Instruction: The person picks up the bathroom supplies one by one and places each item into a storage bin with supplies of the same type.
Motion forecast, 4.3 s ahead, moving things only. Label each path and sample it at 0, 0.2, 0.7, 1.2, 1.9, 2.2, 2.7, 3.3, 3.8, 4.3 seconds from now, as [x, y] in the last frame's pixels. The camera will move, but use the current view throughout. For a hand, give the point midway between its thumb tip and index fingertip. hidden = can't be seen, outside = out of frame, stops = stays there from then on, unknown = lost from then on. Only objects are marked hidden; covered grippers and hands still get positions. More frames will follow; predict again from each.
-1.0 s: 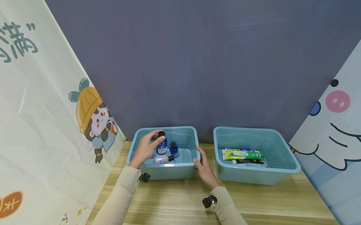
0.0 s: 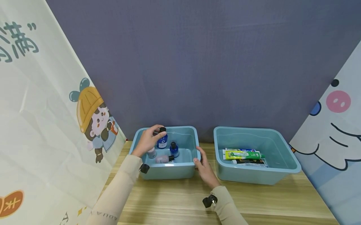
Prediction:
blue bottle with black cap: [162, 139] [164, 138] [165, 139] [163, 140] [162, 142] [161, 143] [160, 150] stops
left hand: [166, 131] [166, 131] [168, 132] [165, 134] [162, 137] [162, 138] [160, 137] [157, 138] [154, 142] [153, 151]

